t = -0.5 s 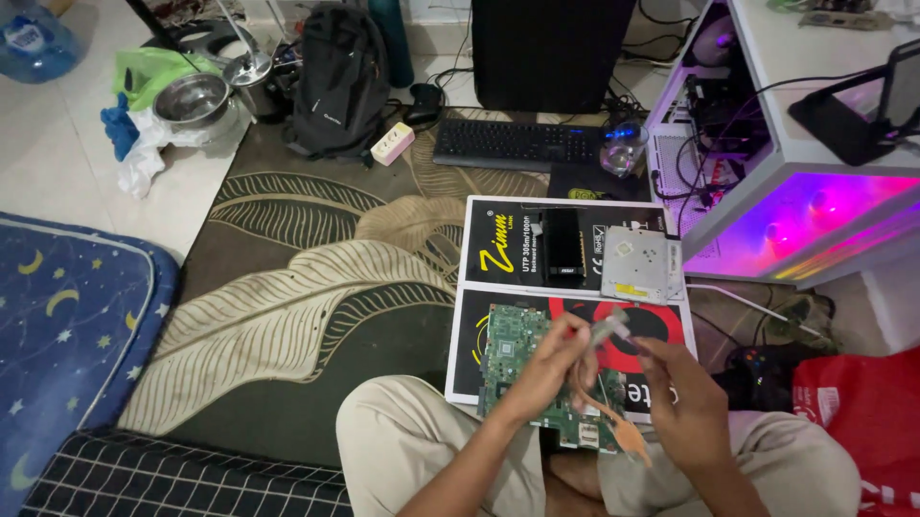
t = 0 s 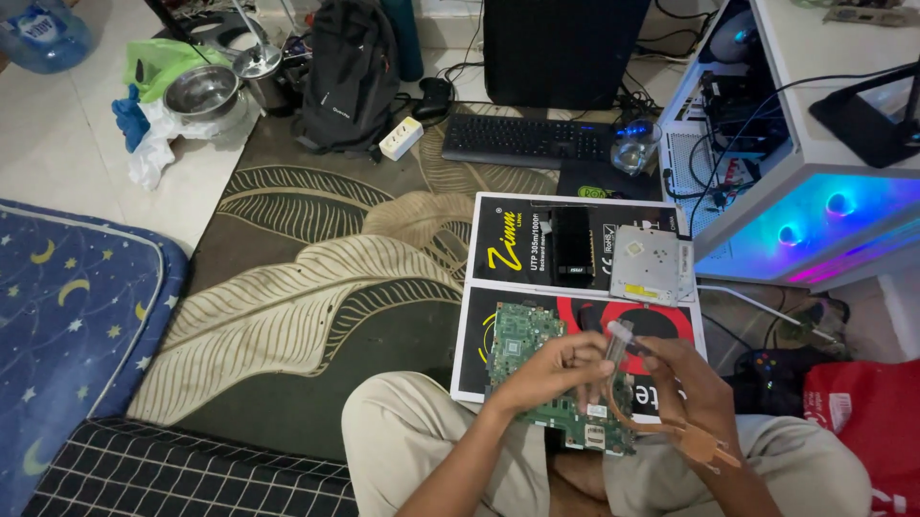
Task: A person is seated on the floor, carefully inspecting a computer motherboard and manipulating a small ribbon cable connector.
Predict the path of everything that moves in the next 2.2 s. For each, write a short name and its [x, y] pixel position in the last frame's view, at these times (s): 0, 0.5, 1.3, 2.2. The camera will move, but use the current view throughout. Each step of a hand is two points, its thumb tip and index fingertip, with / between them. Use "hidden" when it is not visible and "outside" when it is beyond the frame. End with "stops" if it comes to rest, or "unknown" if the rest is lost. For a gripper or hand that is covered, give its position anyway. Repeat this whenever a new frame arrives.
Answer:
copper heatsink with heat pipe: [625, 416] [602, 408] [588, 386] [603, 406]
left hand: [607, 370]/[617, 363] [602, 353]/[611, 357] [578, 333]/[592, 325] [597, 354]/[603, 355]

